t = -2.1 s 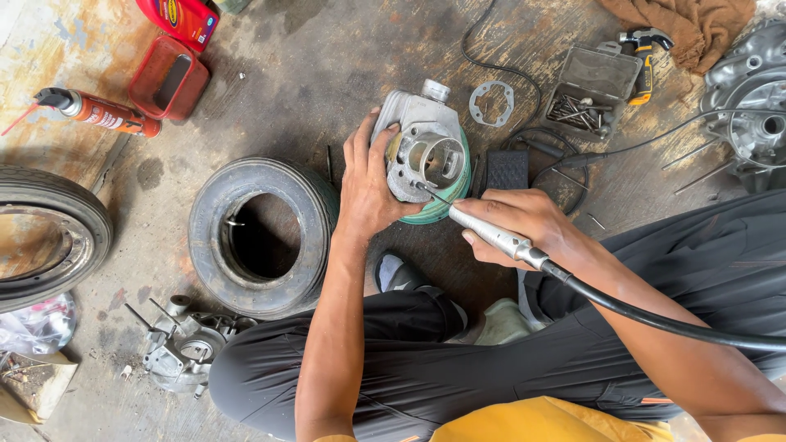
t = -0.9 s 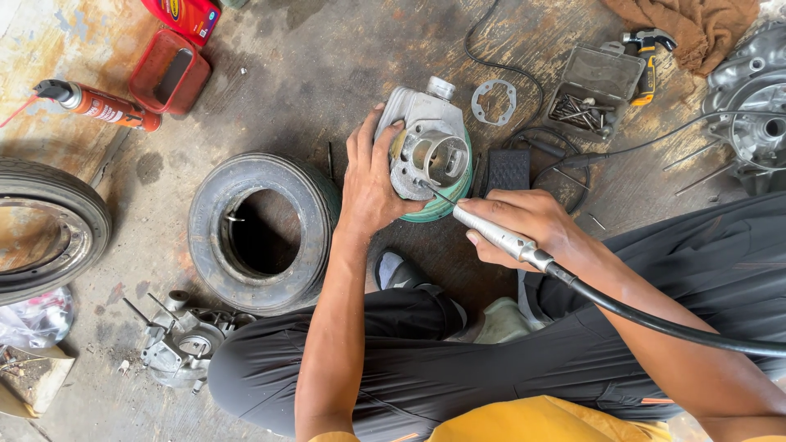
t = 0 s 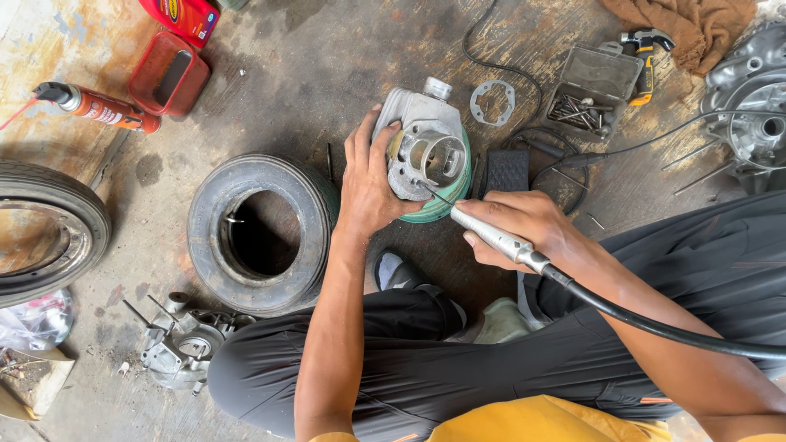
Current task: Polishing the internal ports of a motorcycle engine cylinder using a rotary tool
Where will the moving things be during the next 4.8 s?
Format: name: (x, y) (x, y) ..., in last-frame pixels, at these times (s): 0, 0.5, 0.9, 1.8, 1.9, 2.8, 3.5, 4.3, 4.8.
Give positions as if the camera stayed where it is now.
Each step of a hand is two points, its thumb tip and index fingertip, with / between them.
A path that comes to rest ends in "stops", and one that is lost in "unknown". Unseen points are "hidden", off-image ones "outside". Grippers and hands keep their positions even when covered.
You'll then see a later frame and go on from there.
silver flex-shaft rotary tool: (495, 235) (492, 234) (490, 235) (494, 238) (493, 239) (485, 236) (479, 232) stops
right hand: (475, 232)/(459, 207) (472, 232)/(456, 208) (469, 230)/(454, 207) (471, 234)/(455, 208) (471, 235)/(453, 210) (466, 233)/(449, 208) (460, 229)/(445, 205) stops

